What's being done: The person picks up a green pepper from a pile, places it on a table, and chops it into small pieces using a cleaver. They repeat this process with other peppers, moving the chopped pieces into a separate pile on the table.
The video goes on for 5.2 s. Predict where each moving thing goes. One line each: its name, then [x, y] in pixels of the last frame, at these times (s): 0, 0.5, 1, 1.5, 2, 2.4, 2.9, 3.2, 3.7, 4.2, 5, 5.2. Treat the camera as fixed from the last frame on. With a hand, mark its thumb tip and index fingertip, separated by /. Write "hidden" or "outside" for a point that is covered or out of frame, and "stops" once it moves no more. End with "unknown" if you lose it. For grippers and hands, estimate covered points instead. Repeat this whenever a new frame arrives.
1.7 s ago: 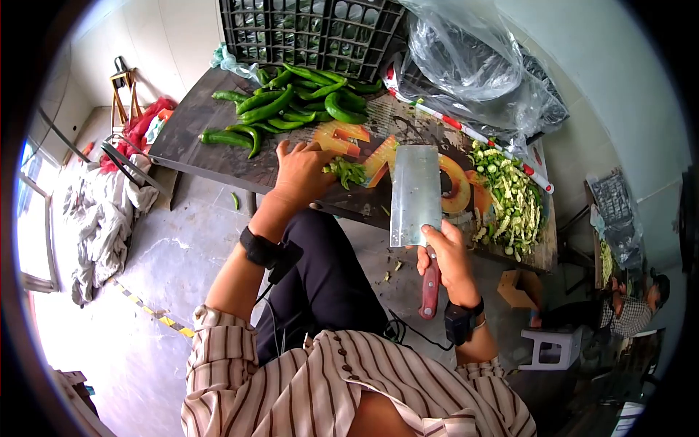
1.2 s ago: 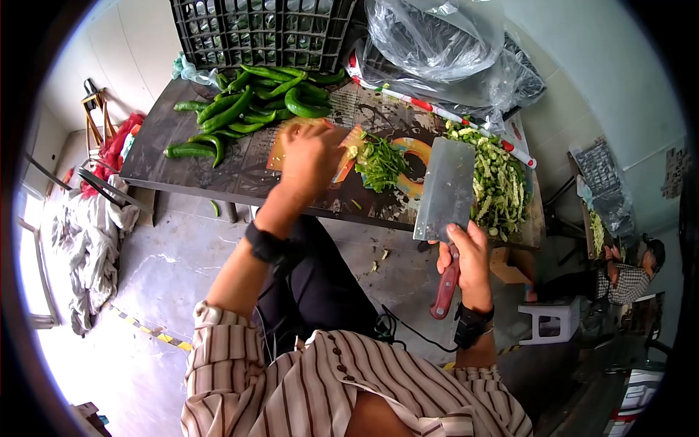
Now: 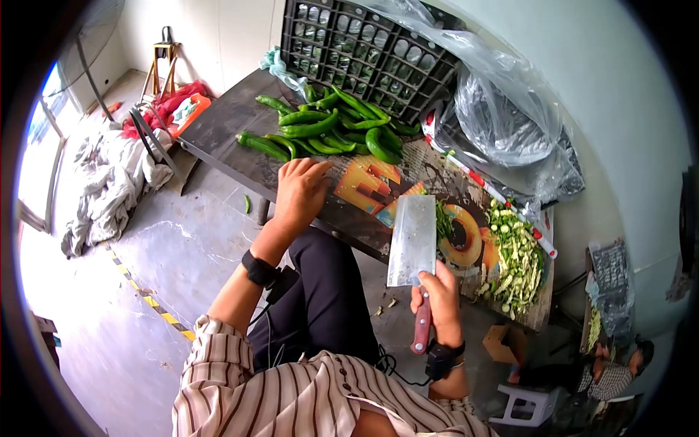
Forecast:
green pepper: [274, 104] [274, 104] [274, 104] [274, 104] [274, 104] [274, 104] [274, 104] [278, 105] [323, 162] [349, 206] [336, 210] [338, 211]
left hand: [323, 179]/[331, 162] [337, 169]/[345, 146] [341, 175]/[344, 151] [352, 177]/[352, 137] unknown

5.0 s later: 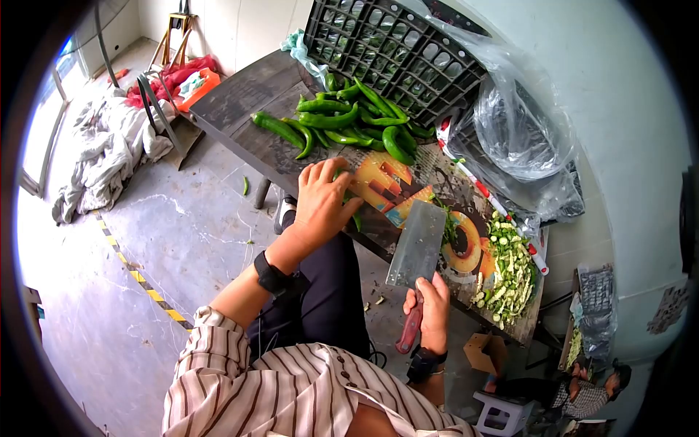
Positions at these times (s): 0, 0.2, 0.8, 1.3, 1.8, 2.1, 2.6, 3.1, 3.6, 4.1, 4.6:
cleaver with red wooden handle: [415, 260] [415, 260] [428, 235] [411, 213] [409, 210] [394, 184] [457, 221] [516, 304] [505, 314] [479, 270] [439, 217]
green pepper: [349, 204] [351, 206] [362, 201] [369, 201] [372, 201] [371, 200] [347, 169] [358, 174] [347, 174] [361, 183] [370, 209]
left hand: [355, 197]/[353, 175] [355, 198]/[362, 166] [360, 210]/[359, 192] [368, 208]/[368, 194] [372, 206]/[374, 195] [366, 209]/[369, 200] [370, 177]/[377, 161] [437, 197]/[438, 191] [388, 194]/[407, 164] [351, 181]/[363, 174] [357, 208]/[368, 199]
right hand: [422, 274]/[419, 274] [421, 274]/[417, 272] [432, 252]/[428, 253] [416, 236]/[421, 234] [419, 228]/[422, 231] [403, 205]/[407, 212] [461, 238]/[454, 229] [512, 319]/[508, 316] [501, 327]/[498, 324] [480, 287]/[473, 284] [444, 239]/[438, 242]

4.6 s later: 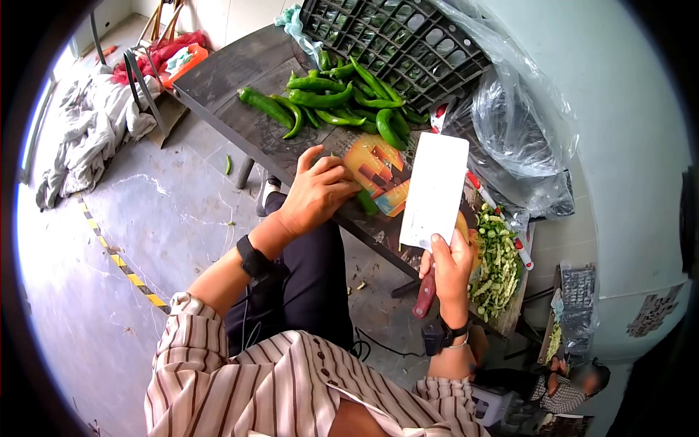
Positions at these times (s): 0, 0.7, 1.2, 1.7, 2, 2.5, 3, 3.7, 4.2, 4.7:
cleaver with red wooden handle: [433, 208] [384, 178] [380, 175] [369, 170] [363, 170] [353, 160] [358, 163] [403, 254] [425, 265] [428, 250]
green pepper: [360, 194] [354, 187] [352, 187] [351, 186] [352, 188] [354, 193] [355, 193] [354, 185] [360, 197] [376, 203]
left hand: [346, 193]/[358, 185] [345, 196]/[351, 189] [345, 195]/[350, 190] [346, 195]/[349, 191] [345, 196]/[350, 190] [345, 197]/[350, 190] [345, 193]/[351, 187] [347, 191]/[351, 186] [348, 198]/[373, 186] [370, 207]/[383, 194]
right hand: [436, 230]/[430, 233] [396, 205]/[402, 215] [392, 204]/[401, 212] [388, 199]/[398, 205] [381, 199]/[391, 202] [371, 186]/[381, 189] [370, 180]/[378, 190] [417, 271]/[425, 282] [433, 287]/[434, 297] [435, 269]/[433, 277]

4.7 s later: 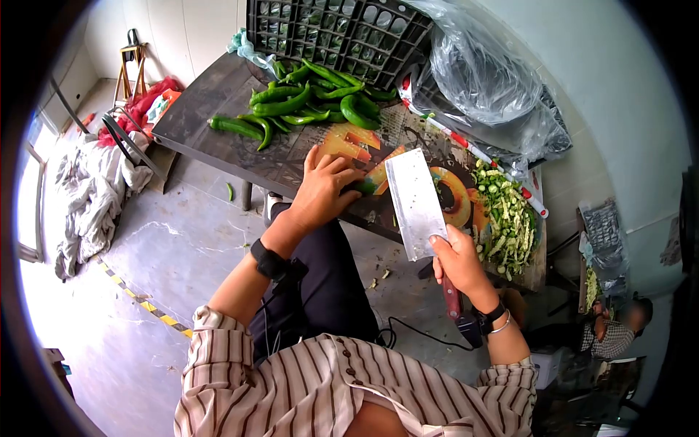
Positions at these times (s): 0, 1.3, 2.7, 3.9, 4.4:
cleaver with red wooden handle: [421, 219] [373, 188] [361, 173] [354, 171] [351, 165]
green pepper: [358, 186] [341, 181] [342, 183] [340, 183] [347, 188]
left hand: [354, 191]/[362, 175] [350, 196]/[352, 188] [348, 196]/[347, 192] [348, 195]/[345, 193] [344, 189]/[345, 182]
right hand: [432, 236]/[433, 245] [394, 208]/[404, 210] [379, 194]/[393, 197] [371, 191]/[383, 194] [365, 179]/[377, 187]

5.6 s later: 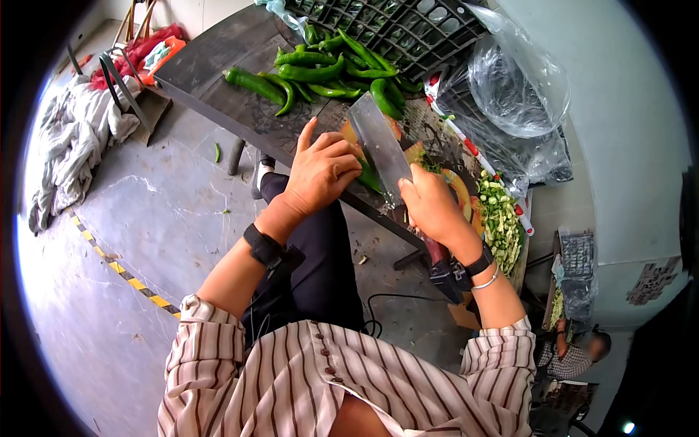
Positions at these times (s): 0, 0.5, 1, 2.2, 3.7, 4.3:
cleaver with red wooden handle: [387, 157] [380, 157] [396, 147] [398, 151] [418, 166] [405, 198]
right hand: [399, 179]/[407, 188] [390, 176]/[402, 182] [406, 164]/[411, 174] [400, 167]/[408, 179] [420, 176]/[415, 177] [411, 207]/[408, 210]

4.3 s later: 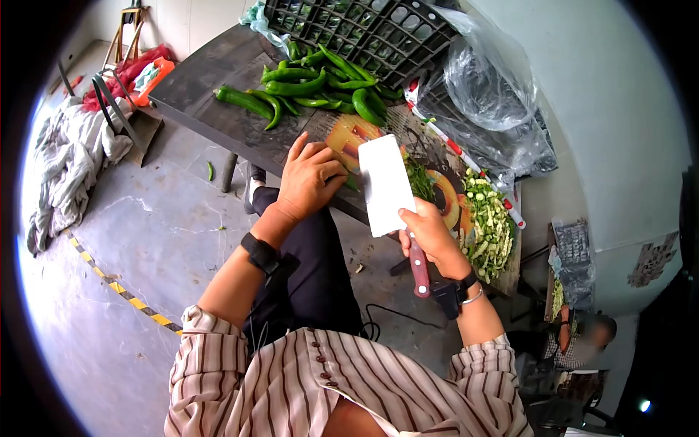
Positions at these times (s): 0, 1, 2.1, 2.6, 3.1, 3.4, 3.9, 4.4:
cleaver with red wooden handle: [391, 199] [396, 183] [381, 176] [381, 174] [381, 173] [379, 171] [379, 161] [375, 157]
green pepper: [351, 179] [370, 187] [358, 181] stops
left hand: [342, 174]/[340, 171] [362, 188]/[363, 186] [344, 169]/[347, 161] [344, 170]/[345, 165] [348, 171]/[346, 163] stops
right hand: [398, 207]/[395, 210] [403, 200]/[409, 210] [391, 191]/[402, 199] [390, 191]/[402, 198] [391, 191]/[401, 196] [389, 190]/[399, 196] [386, 173]/[394, 180] [381, 171]/[391, 178]

